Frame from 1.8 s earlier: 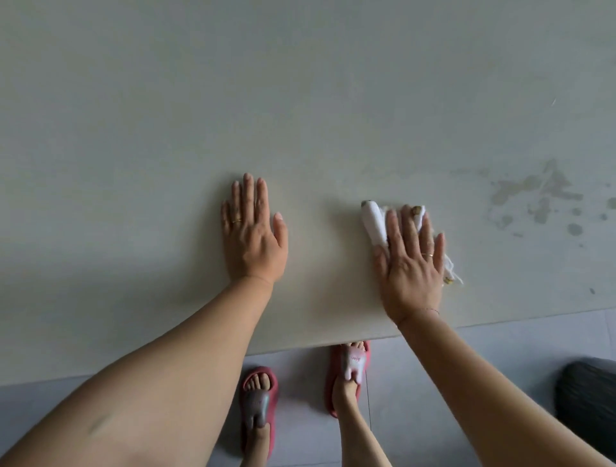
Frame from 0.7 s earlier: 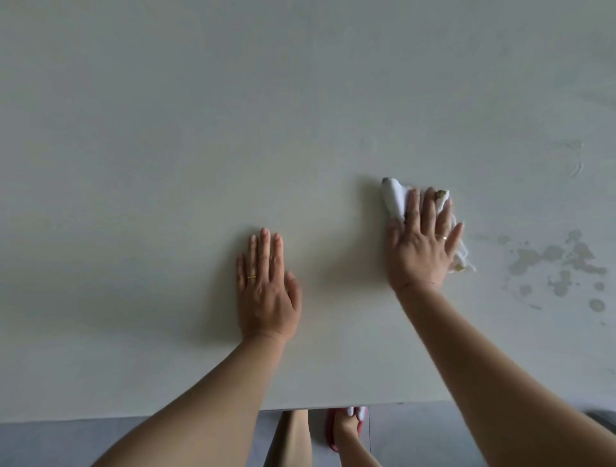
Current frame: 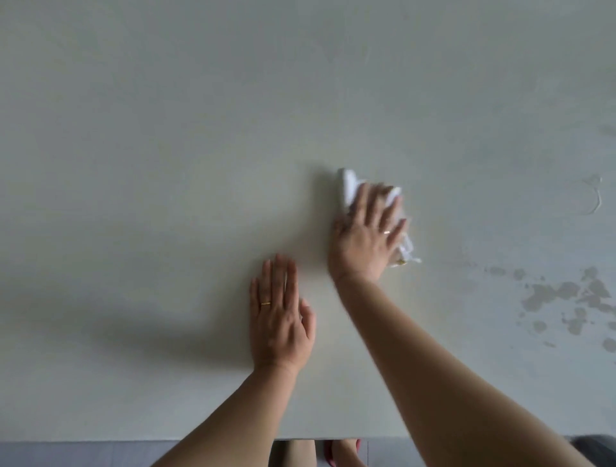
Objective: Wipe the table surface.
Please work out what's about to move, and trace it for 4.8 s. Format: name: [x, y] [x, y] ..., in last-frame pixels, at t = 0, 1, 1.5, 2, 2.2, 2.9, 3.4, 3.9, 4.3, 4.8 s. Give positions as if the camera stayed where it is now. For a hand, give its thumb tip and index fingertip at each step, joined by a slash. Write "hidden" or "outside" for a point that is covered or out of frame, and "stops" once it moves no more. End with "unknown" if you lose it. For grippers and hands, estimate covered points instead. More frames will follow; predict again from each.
white patterned cloth: [373, 216] [426, 184] [408, 140] [405, 98] [337, 98] [320, 65] [324, 42] [314, 20] outside outside
left hand: [297, 302]/[286, 263] [306, 239]/[290, 202] [292, 156]/[273, 129] [291, 159]/[274, 131] [289, 160]/[274, 134] [289, 160]/[274, 135] [313, 92]/[289, 67] [312, 103]/[289, 77] [313, 97]/[288, 72] [313, 95]/[287, 71]
right hand: [343, 217]/[369, 184] [402, 182]/[428, 154] [388, 140]/[407, 112] [381, 100]/[397, 72] [313, 107]/[328, 69] [299, 79]/[297, 48] [300, 46]/[305, 12] [290, 24]/outside outside [431, 0]/outside

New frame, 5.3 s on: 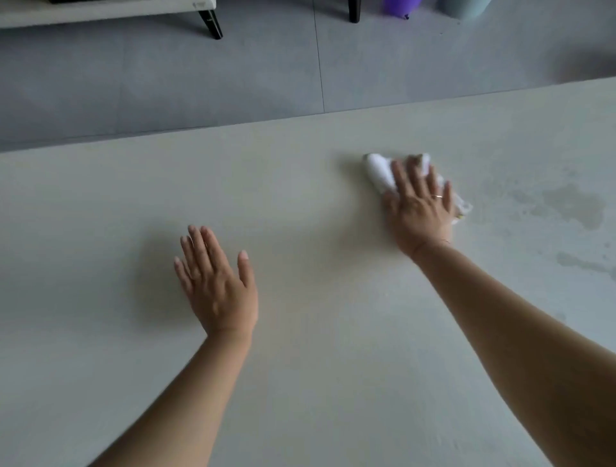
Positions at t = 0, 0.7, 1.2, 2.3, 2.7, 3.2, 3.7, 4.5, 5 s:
white patterned cloth: [416, 185] [459, 246] [471, 300] [514, 402] [507, 454] outside outside outside outside
left hand: [239, 254]/[203, 234] [328, 334]/[302, 299] [324, 335]/[303, 298] [317, 334]/[302, 301] outside outside outside outside outside/[426, 450]
right hand: [390, 191]/[397, 161] [431, 248]/[446, 218] [443, 302]/[451, 269] [481, 404]/[497, 361] outside/[477, 418] outside outside outside outside

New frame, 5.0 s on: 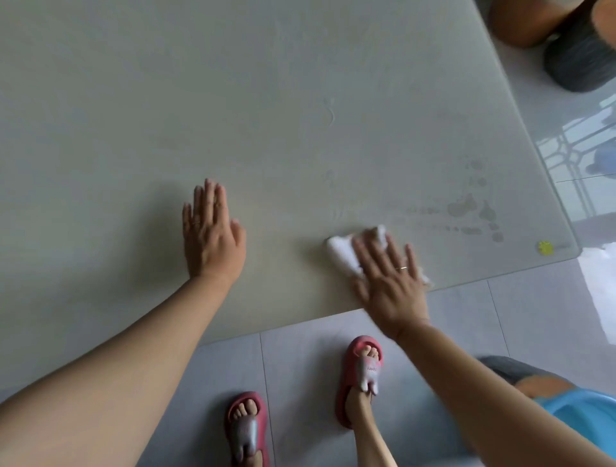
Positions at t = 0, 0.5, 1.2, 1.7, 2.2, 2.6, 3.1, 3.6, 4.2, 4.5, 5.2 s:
white patterned cloth: [375, 260] [340, 247] [382, 171] [315, 172] [346, 169] [356, 161] [348, 126] [317, 114] [341, 60] [277, 67] [281, 28]
left hand: [231, 222]/[216, 188] [282, 199]/[263, 171] [275, 202]/[262, 174] [275, 202]/[261, 178] [275, 204]/[262, 176] [275, 203]/[262, 175] [257, 104]/[238, 78] [253, 106]/[240, 86] [253, 109]/[240, 86] [254, 104]/[239, 85] [241, 27]/[219, 8]
right hand: [358, 275]/[360, 240] [315, 263]/[316, 229] [358, 180]/[366, 154] [305, 176]/[296, 155] [353, 164]/[358, 150] [327, 163]/[335, 137] [319, 134]/[326, 111] [295, 123]/[298, 100] [317, 63]/[327, 43] [253, 70]/[262, 45] [258, 33]/[258, 13]

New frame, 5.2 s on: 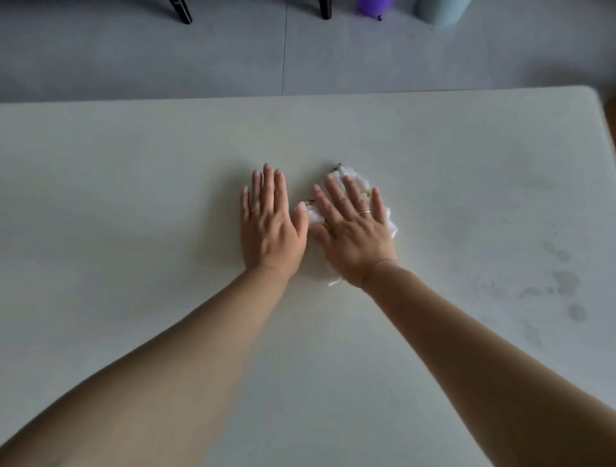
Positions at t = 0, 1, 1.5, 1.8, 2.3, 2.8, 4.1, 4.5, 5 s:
white patterned cloth: [348, 212] [309, 144] [311, 126] [455, 119] [441, 150] [447, 218] [552, 358] [532, 406] outside
left hand: [297, 205]/[274, 174] [294, 210]/[276, 182] [294, 212]/[276, 181] [294, 211]/[275, 180] [294, 210]/[273, 180] [295, 212]/[269, 180] [387, 342]/[371, 298] [389, 343]/[371, 296] [384, 339]/[375, 295]
right hand: [316, 218]/[321, 184] [276, 148]/[283, 116] [282, 131]/[286, 101] [430, 113]/[441, 86] [416, 153]/[422, 123] [421, 224]/[427, 192] [520, 348]/[541, 314] [495, 410]/[506, 364] outside/[512, 443]

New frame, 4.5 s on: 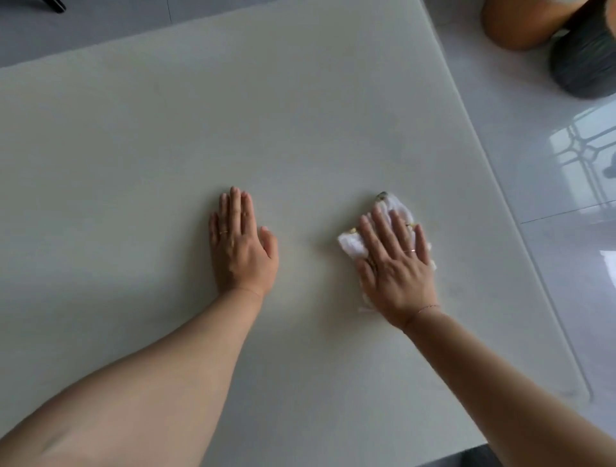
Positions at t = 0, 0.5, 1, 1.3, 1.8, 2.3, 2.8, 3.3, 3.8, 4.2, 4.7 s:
white patterned cloth: [387, 246] [403, 308] [412, 364] [425, 392] [550, 379] [528, 331] [504, 256] [470, 203] [457, 167] [403, 144] [398, 104]
left hand: [261, 229]/[243, 197] [258, 228]/[239, 191] [343, 366]/[317, 330] [341, 365]/[317, 328] [348, 360]/[321, 323] [376, 267]/[349, 232] [377, 269]/[349, 235] [372, 271]/[347, 236] [369, 274]/[345, 240] [359, 231]/[336, 196] [298, 102]/[272, 75]
right hand: [360, 258]/[365, 221] [375, 321]/[378, 280] [388, 380]/[389, 338] [391, 399]/[409, 356] [516, 369]/[545, 336] [501, 324]/[525, 289] [478, 248]/[505, 217] [443, 204]/[463, 170] [431, 165]/[453, 131] [381, 160]/[381, 124] [377, 119]/[374, 86]

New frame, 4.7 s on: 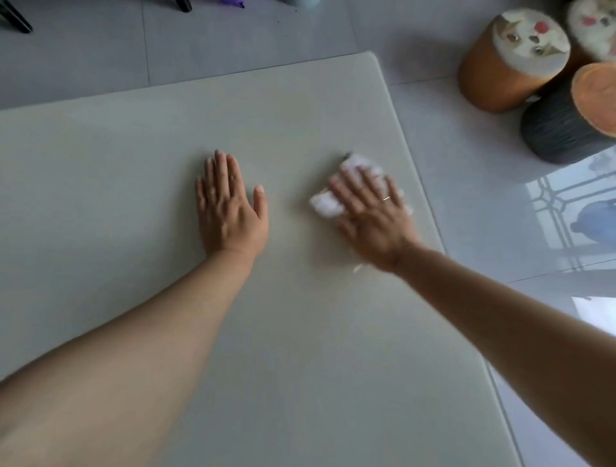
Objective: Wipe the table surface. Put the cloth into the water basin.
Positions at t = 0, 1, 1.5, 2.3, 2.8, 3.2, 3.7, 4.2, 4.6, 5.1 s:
white patterned cloth: [360, 199] [287, 125] [278, 95] [395, 172] [450, 343] outside outside outside hidden hidden
left hand: [252, 188]/[225, 158] [254, 192]/[236, 164] [252, 192]/[233, 162] [255, 193]/[236, 163] [335, 305]/[314, 261] outside/[410, 426] outside outside unknown
right hand: [337, 213]/[335, 177] [266, 140]/[263, 106] [252, 104]/[253, 71] [373, 173]/[390, 139] [423, 346]/[447, 305] outside/[475, 426] outside outside unknown

